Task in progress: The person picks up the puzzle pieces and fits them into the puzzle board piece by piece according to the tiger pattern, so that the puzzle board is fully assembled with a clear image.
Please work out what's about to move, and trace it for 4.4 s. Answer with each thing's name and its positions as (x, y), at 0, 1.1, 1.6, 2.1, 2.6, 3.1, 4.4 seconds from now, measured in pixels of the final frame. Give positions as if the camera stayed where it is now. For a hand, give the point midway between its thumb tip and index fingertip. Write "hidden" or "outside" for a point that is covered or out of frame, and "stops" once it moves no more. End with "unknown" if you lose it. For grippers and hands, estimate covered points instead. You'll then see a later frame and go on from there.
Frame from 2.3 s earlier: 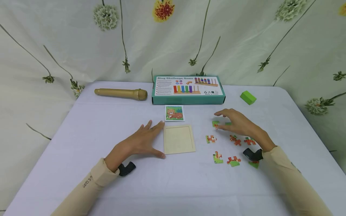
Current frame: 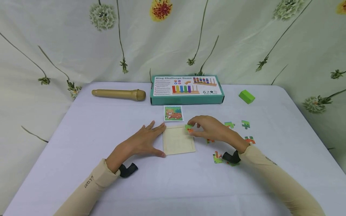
green and orange corner puzzle piece: (190, 129) (169, 131) stops
right hand: (182, 129) (162, 133) (161, 133) (162, 133) (164, 132) (164, 129) (225, 122)

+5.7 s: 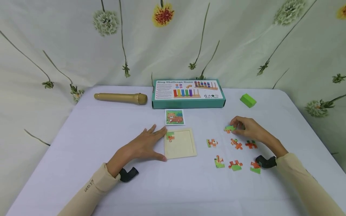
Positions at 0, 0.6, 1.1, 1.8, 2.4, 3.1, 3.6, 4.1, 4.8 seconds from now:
green and orange edge puzzle piece: (230, 129) (224, 126) (207, 125) (185, 132) (179, 135) stops
right hand: (225, 129) (219, 124) (202, 123) (181, 130) (175, 132) stops

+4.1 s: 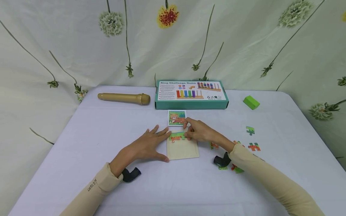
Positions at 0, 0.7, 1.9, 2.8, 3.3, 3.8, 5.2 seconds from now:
green and teal corner puzzle piece: (250, 130) (250, 130) (250, 130) (250, 130) (250, 131) (252, 129) (247, 122)
right hand: (177, 132) (176, 133) (225, 121) (246, 131) (245, 132) (246, 130) (243, 122)

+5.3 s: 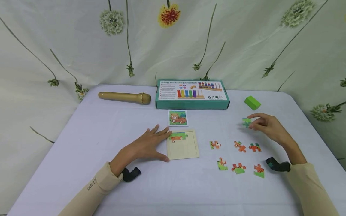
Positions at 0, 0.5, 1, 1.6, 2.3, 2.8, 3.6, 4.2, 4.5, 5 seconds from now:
green and teal corner puzzle piece: (247, 122) (235, 121) (227, 118) (217, 121) (205, 125) (197, 129) (191, 133) (189, 135) stops
right hand: (242, 122) (231, 121) (221, 119) (212, 121) (200, 124) (193, 128) (186, 132) (184, 134) stops

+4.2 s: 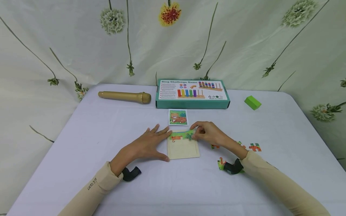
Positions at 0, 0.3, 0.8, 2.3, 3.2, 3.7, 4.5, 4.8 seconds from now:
right hand: (184, 134) (184, 134) (184, 134) (200, 131) (208, 145) stops

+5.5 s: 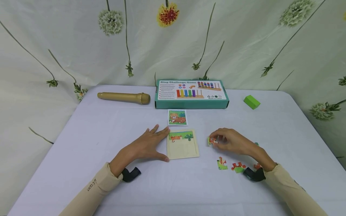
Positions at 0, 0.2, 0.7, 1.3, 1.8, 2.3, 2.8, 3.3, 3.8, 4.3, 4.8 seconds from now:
orange and white tiger puzzle piece: (213, 141) (212, 139) (212, 140) (207, 136) (199, 136) (194, 135) (187, 138) (182, 139) (177, 141) stops
right hand: (205, 142) (205, 140) (203, 137) (201, 134) (196, 134) (189, 133) (183, 135) (178, 137) (173, 139) (171, 139) (169, 140)

